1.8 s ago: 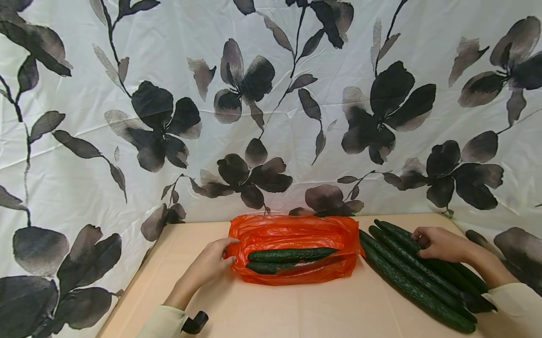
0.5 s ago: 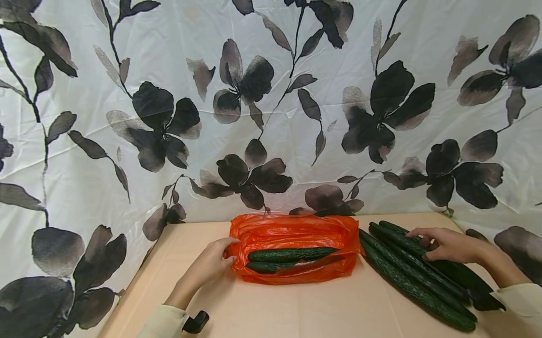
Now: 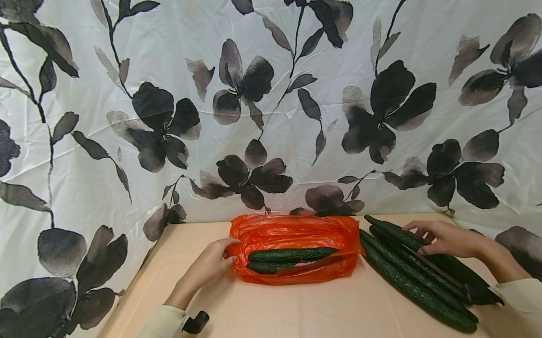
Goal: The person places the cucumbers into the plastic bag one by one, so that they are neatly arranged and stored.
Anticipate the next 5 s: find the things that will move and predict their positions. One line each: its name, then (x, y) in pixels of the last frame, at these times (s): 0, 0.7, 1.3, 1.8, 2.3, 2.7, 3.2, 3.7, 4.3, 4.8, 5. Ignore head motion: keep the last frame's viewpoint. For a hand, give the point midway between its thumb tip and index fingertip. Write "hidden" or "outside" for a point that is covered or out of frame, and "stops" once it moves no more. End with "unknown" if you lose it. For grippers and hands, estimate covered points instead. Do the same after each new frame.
dark green cucumber: (426, 250) (407, 235) (384, 225) (367, 219) (352, 219) (339, 218) (324, 217) (309, 216) (303, 226) (302, 237) (302, 239)
right hand: (410, 243) (393, 230) (371, 221) (356, 220) (344, 219) (332, 219) (315, 219) (302, 218) (297, 227) (296, 237) (295, 239)

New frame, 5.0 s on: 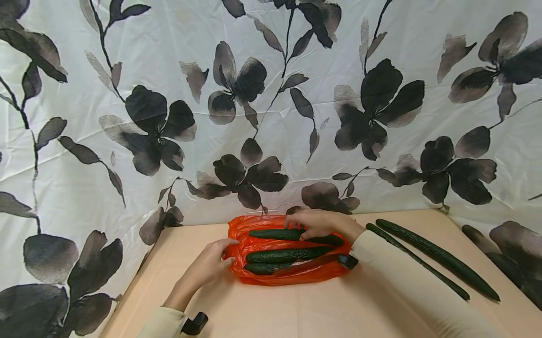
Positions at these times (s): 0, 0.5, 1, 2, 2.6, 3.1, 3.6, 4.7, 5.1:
right hand: (290, 237) (290, 242) (303, 238) (318, 239) (332, 233) (341, 226) (357, 224) (393, 231) (402, 235)

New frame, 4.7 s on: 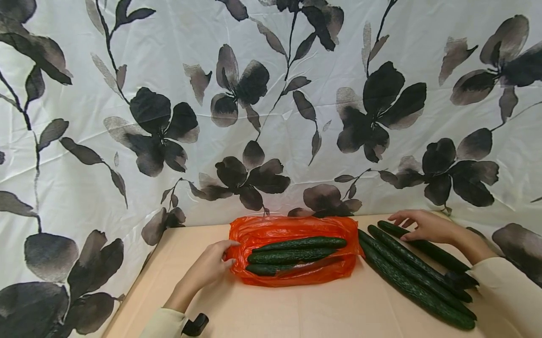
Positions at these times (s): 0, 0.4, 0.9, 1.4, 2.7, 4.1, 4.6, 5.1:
dark green cucumber: (441, 255) (441, 255) (441, 255) (436, 249) (426, 246) (381, 223) (357, 218) (342, 212)
right hand: (395, 230) (404, 235) (408, 236) (411, 237) (411, 236) (368, 220) (348, 218) (329, 214)

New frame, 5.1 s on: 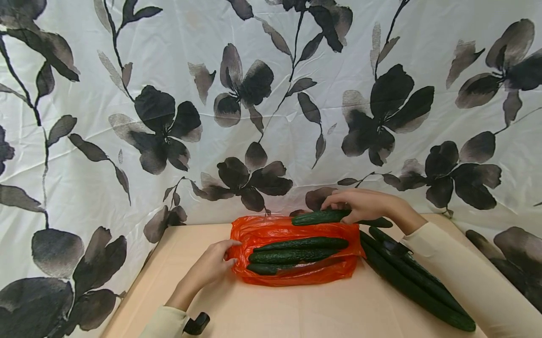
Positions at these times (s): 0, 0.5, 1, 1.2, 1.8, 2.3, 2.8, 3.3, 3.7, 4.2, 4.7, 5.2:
dark green cucumber: (344, 217) (322, 209) (307, 215) (303, 214) (301, 219) (302, 225) (302, 228) (304, 232) (304, 231) (304, 236) stops
right hand: (332, 218) (311, 211) (297, 216) (292, 214) (290, 221) (291, 227) (289, 231) (298, 233) (303, 230) (317, 227) (341, 227) (366, 238)

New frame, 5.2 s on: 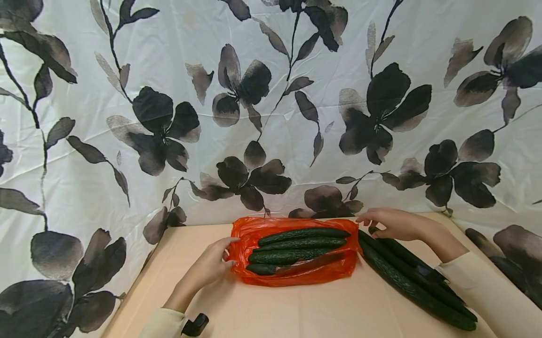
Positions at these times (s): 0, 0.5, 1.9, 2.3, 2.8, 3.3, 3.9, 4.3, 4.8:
dark green cucumber: (415, 262) (415, 262) (415, 262) (417, 263) (415, 263) (412, 252) (398, 236) (383, 225) (366, 216)
right hand: (364, 232) (382, 234) (399, 252) (400, 252) (398, 253) (398, 245) (384, 232) (372, 225) (356, 216)

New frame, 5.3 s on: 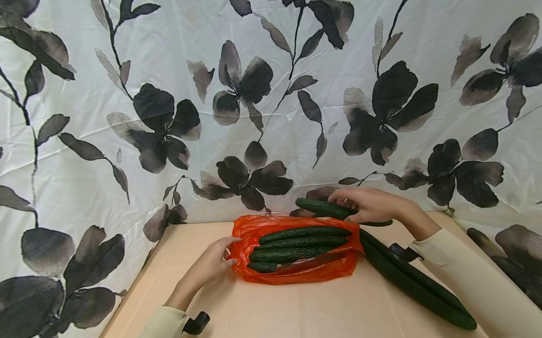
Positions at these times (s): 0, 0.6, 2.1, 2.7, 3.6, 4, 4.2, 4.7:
dark green cucumber: (344, 214) (316, 212) (297, 243) (295, 254) (294, 262) stops
right hand: (337, 212) (310, 211) (287, 242) (286, 256) (304, 255) (322, 249) (333, 246) (353, 239)

